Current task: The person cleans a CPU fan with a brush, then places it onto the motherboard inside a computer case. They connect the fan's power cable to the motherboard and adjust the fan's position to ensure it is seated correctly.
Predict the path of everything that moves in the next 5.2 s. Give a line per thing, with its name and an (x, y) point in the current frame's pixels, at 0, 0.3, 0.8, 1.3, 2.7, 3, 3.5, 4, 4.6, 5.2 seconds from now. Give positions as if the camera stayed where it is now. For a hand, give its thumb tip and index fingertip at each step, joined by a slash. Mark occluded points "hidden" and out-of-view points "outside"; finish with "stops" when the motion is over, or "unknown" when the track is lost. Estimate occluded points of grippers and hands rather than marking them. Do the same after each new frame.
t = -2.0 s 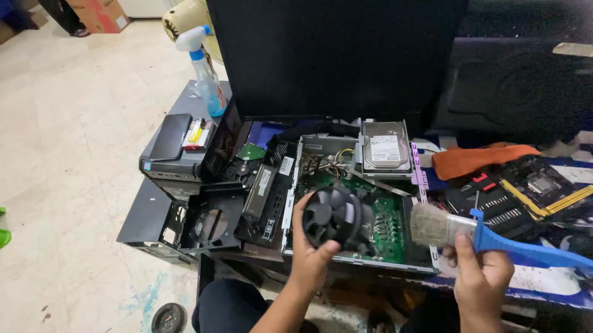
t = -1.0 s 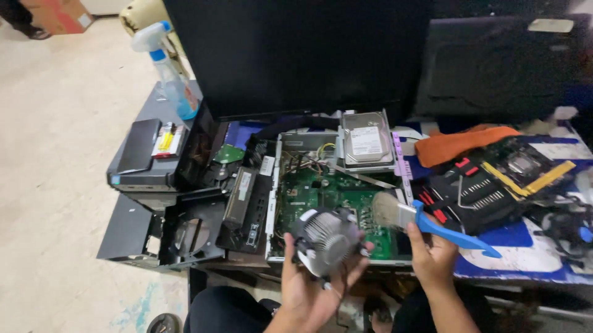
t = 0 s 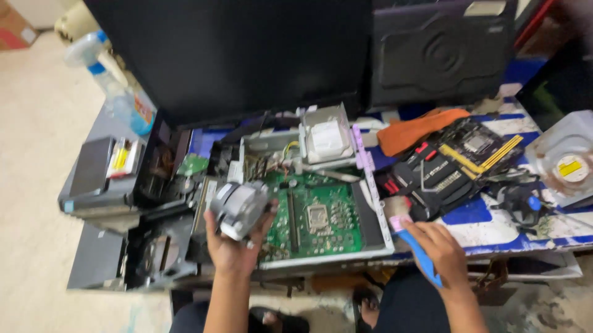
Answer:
black CPU fan with aluminum heatsink: (241, 210) (223, 214) (247, 211) (255, 208) (276, 214) (271, 218) (274, 228) (274, 223) (284, 231) (280, 228)
paintbrush with blue handle: (409, 238) (419, 228) (455, 226) (306, 194) (343, 179) (357, 178) (366, 188) (306, 205) (271, 210) (290, 211)
left hand: (206, 211)/(242, 187) (186, 220)/(236, 195) (211, 215)/(255, 193) (221, 216)/(267, 204) (269, 210)/(266, 197) (280, 232)/(254, 204) (297, 244)/(256, 209) (294, 237)/(257, 209) (304, 241)/(272, 215) (301, 235)/(268, 211)
right hand: (415, 237)/(404, 221) (420, 233)/(420, 218) (451, 228)/(442, 232) (296, 201)/(301, 191) (322, 192)/(336, 176) (337, 190)/(347, 167) (346, 198)/(357, 179) (303, 215)/(288, 193) (282, 221)/(264, 215) (311, 223)/(298, 220)

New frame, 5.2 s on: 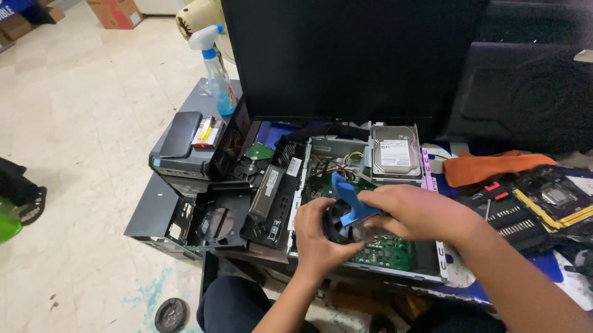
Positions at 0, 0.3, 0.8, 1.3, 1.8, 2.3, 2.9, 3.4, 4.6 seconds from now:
black CPU fan with aluminum heatsink: (345, 224) (341, 230) (346, 224) (351, 222) (343, 227) (347, 221) (333, 230) (339, 238) (355, 243)
paintbrush with blue handle: (357, 211) (343, 203) (360, 202) (375, 191) (352, 202) (369, 184) (515, 202) (515, 227) hidden
left hand: (364, 235)/(336, 205) (360, 232)/(332, 206) (367, 241)/(336, 206) (369, 240)/(338, 204) (359, 239)/(335, 208) (366, 238)/(333, 204) (364, 260)/(303, 206) (343, 260)/(306, 214) (315, 216)/(362, 219)
right hand: (375, 227)/(362, 221) (345, 226)/(341, 216) (374, 220)/(365, 195) (381, 204)/(371, 180) (345, 223)/(344, 211) (371, 202)/(374, 183) (497, 203)/(511, 193) (492, 214)/(502, 209) unknown

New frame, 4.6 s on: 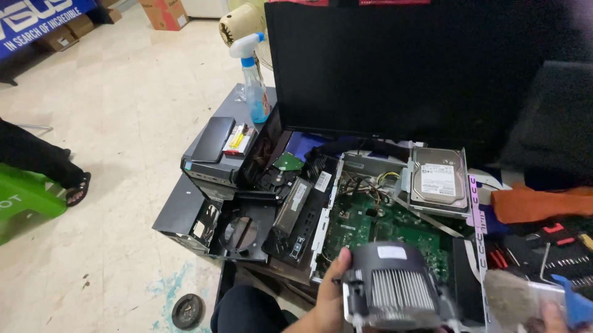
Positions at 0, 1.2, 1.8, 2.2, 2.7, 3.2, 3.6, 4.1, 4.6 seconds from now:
black CPU fan with aluminum heatsink: (391, 287) (404, 226) (438, 270) (405, 227) (404, 240) (356, 231) (351, 233) (356, 244) (417, 259)
paintbrush with blue handle: hidden (503, 327) (514, 219) (483, 192) (503, 195) outside (551, 304) (536, 302) (536, 302)
left hand: (347, 249)/(401, 259) (357, 206)/(430, 224) (380, 222)/(419, 229) (375, 199)/(433, 231) (377, 208)/(428, 241) (349, 231)/(339, 215) (362, 250)/(330, 217) (370, 269)/(340, 223) (436, 300)/(408, 223)

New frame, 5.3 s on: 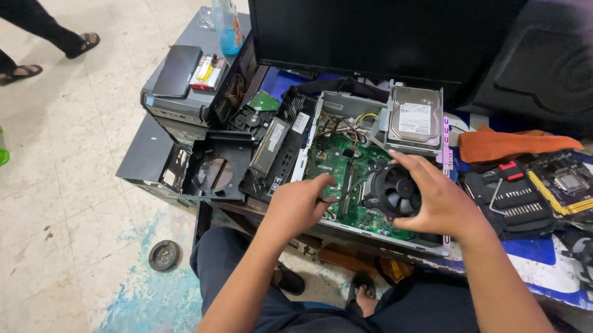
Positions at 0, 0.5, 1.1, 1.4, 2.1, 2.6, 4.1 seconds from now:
black CPU fan with aluminum heatsink: (396, 191) (388, 191) (376, 201) (376, 203) (374, 205) (373, 199) (357, 177)
left hand: (328, 206)/(334, 186) (369, 231)/(368, 157) (361, 222)/(378, 172) (360, 226)/(379, 175) (359, 232)/(379, 175) (360, 225)/(375, 169) (366, 204)/(343, 153)
right hand: (399, 225)/(392, 155) (393, 228)/(381, 152) (410, 187)/(404, 163) (404, 185)/(394, 177) (402, 189)/(398, 182) (405, 186)/(401, 173) (384, 189)/(397, 182)

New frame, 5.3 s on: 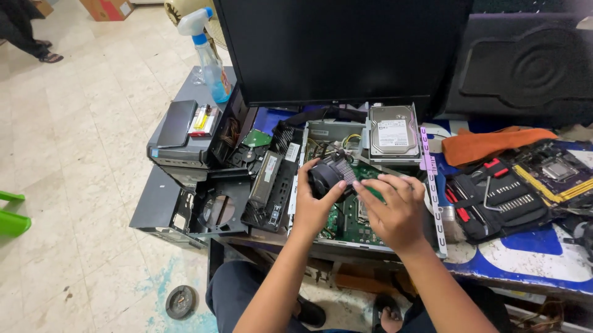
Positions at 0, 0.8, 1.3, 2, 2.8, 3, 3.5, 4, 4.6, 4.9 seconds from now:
left hand: (347, 183)/(319, 160) (346, 183)/(320, 164) (348, 185)/(322, 165) (312, 156)/(330, 164) (352, 181)/(329, 171) (351, 177)/(329, 175) (351, 173)/(329, 179) (350, 174)/(330, 180) (356, 178)/(332, 179) (364, 199)/(324, 159)
right hand: (361, 193)/(355, 186) (355, 194)/(353, 190) (355, 193)/(360, 200) (364, 194)/(360, 189) (364, 193)/(361, 191) (369, 194)/(362, 190) (364, 188)/(358, 186) (359, 186)/(361, 186) (362, 191)/(366, 191) (391, 204)/(395, 197)

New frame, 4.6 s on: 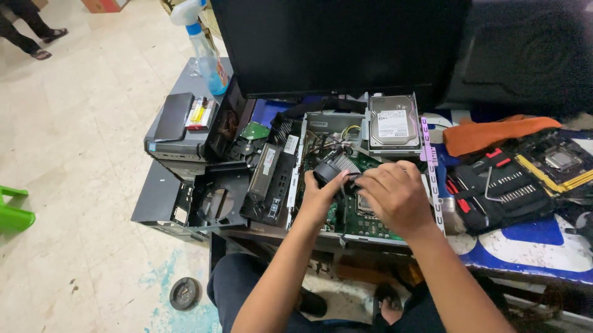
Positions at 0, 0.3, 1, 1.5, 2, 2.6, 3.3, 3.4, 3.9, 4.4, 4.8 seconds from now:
black CPU fan with aluminum heatsink: (336, 170) (340, 170) (377, 200) (381, 199) (370, 210) (368, 213) (383, 208) (383, 209) (376, 209) (363, 191) (365, 185)
left hand: (353, 171)/(329, 172) (361, 192)/(321, 151) (363, 223)/(373, 161) (370, 233)/(355, 179) (371, 227)/(364, 190) (345, 211)/(379, 203) (372, 220)/(387, 220) (371, 218)/(386, 218) (363, 214)/(383, 214) (351, 212)/(367, 169) (366, 210)/(358, 153)
right hand: (360, 183)/(363, 184) (389, 196)/(393, 189) (379, 230)/(387, 179) (368, 220)/(402, 186) (380, 240)/(389, 196) (401, 202)/(394, 193) (384, 183)/(368, 177) (383, 181)/(371, 179) (373, 181)/(370, 178) (391, 192)/(392, 173) (394, 195)/(397, 189)

